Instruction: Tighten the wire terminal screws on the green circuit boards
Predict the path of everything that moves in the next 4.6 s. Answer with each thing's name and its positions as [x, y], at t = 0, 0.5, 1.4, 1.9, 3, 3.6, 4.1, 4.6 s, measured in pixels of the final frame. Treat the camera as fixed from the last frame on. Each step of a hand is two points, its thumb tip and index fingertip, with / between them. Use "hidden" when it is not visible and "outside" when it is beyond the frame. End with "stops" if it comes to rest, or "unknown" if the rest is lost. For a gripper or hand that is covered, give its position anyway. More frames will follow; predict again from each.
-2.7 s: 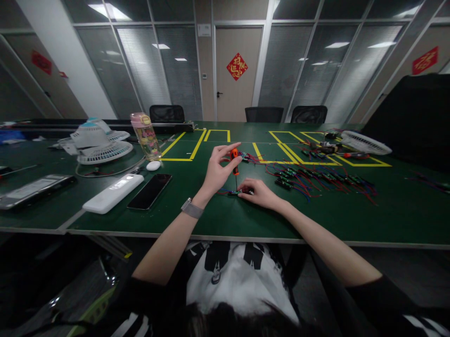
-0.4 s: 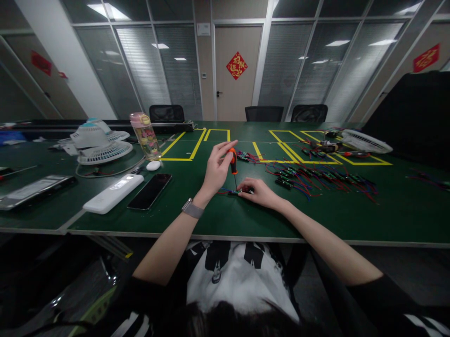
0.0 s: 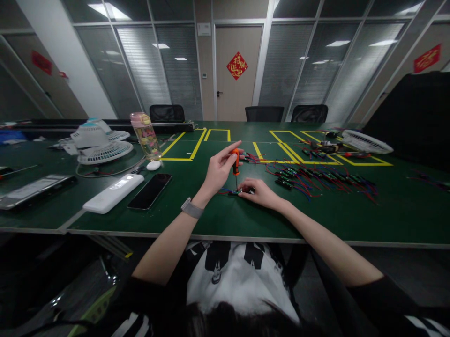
left hand: [237, 155]/[243, 143] [244, 156]/[246, 148] [241, 169]/[244, 154] [242, 168]/[252, 154] [244, 168]/[244, 151] [235, 159]/[244, 148] [235, 155]/[240, 142] [235, 154]/[234, 141]

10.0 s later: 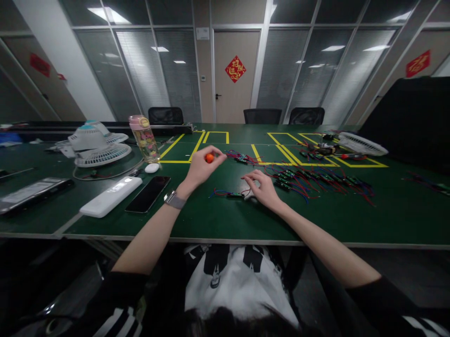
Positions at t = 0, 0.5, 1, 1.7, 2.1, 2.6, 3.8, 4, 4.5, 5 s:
orange and black screwdriver: [210, 158] [230, 185] [226, 179] [227, 181] [226, 181] [225, 178] [221, 171] stops
green circuit board with wires: [236, 197] [239, 196] [237, 195] [236, 191] [237, 193] [239, 192] [275, 186] [275, 185] [275, 184] [275, 182]
green circuit board with wires: hidden hidden hidden hidden hidden hidden hidden hidden [241, 159] [233, 178]
left hand: [225, 157]/[223, 157] [237, 196]/[237, 194] [234, 186]/[233, 187] [232, 188]/[232, 188] [233, 189]/[233, 189] [234, 185]/[232, 186] [232, 175]/[232, 176] [231, 175]/[232, 175] [229, 172]/[230, 173] [229, 176]/[230, 177]
right hand: [245, 178]/[241, 180] [246, 178]/[240, 177] [242, 183]/[240, 183] [236, 191]/[233, 193] [240, 186]/[237, 182] [237, 196]/[234, 193] [274, 181]/[282, 180] [261, 172]/[267, 168] [244, 161]/[243, 161] [236, 179]/[234, 179]

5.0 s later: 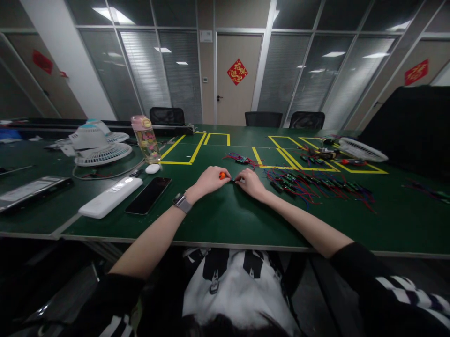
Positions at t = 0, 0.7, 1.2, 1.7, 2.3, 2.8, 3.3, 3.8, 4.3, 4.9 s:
orange and black screwdriver: [222, 175] [224, 170] [229, 173] [230, 175] [240, 174] [243, 176] [239, 178] [240, 178] [237, 178] [236, 177]
green circuit board with wires: [234, 181] [234, 201] stops
left hand: [231, 180]/[231, 180] [217, 141]/[223, 154] [227, 148]/[231, 160] [229, 150]/[232, 161] [248, 161]/[249, 158] [255, 168]/[256, 161] [248, 160]/[253, 158] [248, 161]/[255, 160] [247, 162]/[250, 160] [241, 158]/[247, 157]
right hand: [238, 182]/[236, 182] [238, 204]/[236, 204] stops

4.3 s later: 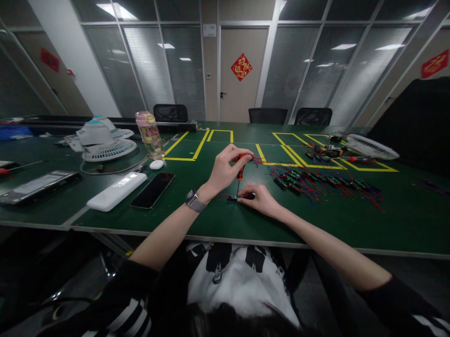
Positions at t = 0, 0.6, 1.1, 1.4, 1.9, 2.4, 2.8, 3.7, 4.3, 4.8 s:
left hand: [250, 157]/[253, 155] [244, 153]/[250, 152] [246, 156]/[250, 150] [245, 156]/[252, 151] [248, 158]/[250, 155] [249, 159]/[251, 151] [243, 154]/[252, 146] [246, 156]/[250, 150] [242, 154]/[252, 147] [239, 151]/[249, 148]

